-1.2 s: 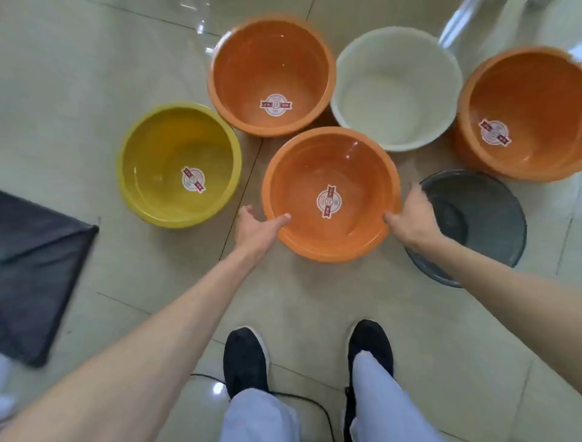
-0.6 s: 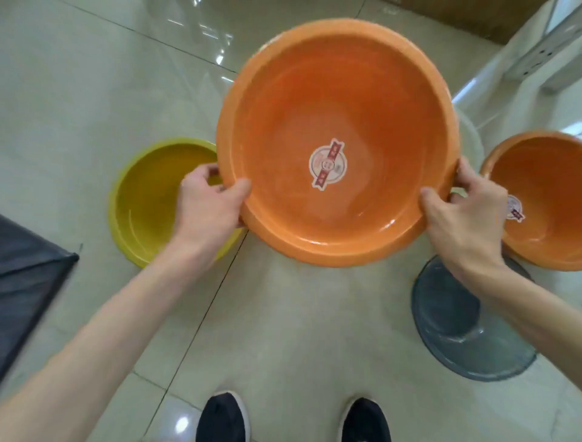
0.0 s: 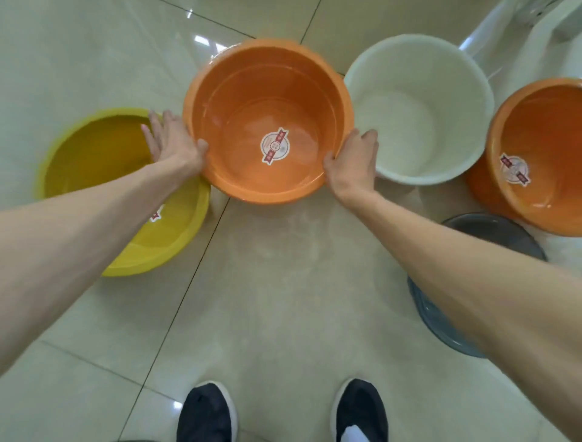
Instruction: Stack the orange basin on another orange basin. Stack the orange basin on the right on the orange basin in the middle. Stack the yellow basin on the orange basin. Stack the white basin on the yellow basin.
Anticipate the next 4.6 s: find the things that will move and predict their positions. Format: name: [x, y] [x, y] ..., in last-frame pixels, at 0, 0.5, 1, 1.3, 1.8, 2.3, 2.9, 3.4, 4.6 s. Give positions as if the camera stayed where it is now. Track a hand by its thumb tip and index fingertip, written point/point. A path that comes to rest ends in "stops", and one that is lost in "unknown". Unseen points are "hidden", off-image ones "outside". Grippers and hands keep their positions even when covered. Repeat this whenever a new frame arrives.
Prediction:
orange plastic basin: [268, 121] [316, 242] [335, 250] [323, 251] hidden hidden hidden hidden hidden
orange plastic basin: [544, 157] [562, 156] [572, 146] outside [353, 253] [358, 247] [330, 286] [330, 286] hidden
yellow plastic basin: [123, 190] [123, 190] [123, 190] [123, 190] [123, 190] [123, 190] [145, 174] [201, 167] [333, 261]
left hand: [199, 141]/[171, 117] [248, 256]/[226, 235] [283, 265]/[266, 251] [283, 259]/[276, 270] [217, 230]/[263, 242] [260, 243]/[252, 243] [77, 224]/[77, 214] [85, 238]/[80, 225] [350, 120]/[346, 112]
right hand: [338, 151]/[349, 145] [511, 203]/[533, 180] [529, 192]/[526, 175] [570, 250]/[556, 229] [358, 378]/[336, 348] [300, 310]/[319, 298] [214, 169]/[222, 150] [353, 207]/[376, 155] [470, 151]/[475, 149]

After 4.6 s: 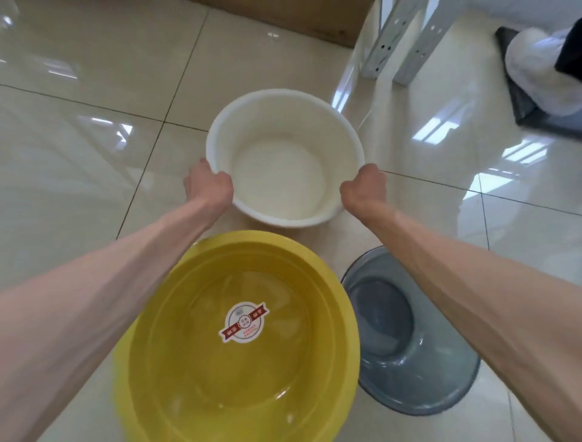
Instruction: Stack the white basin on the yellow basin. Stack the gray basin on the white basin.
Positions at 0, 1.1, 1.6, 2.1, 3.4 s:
white plastic basin: [285, 158] [248, 350] [240, 346] stops
gray translucent basin: [409, 332] [409, 332] [409, 332] [415, 323] [234, 349]
left hand: [220, 177]/[218, 169] [131, 422]/[114, 382] [129, 414]/[91, 360] [337, 284]/[321, 224] [103, 406]/[104, 319]
right hand: [350, 186]/[355, 183] [377, 408]/[398, 344] [342, 379]/[364, 313] [474, 368]/[498, 358] [335, 371]/[326, 316]

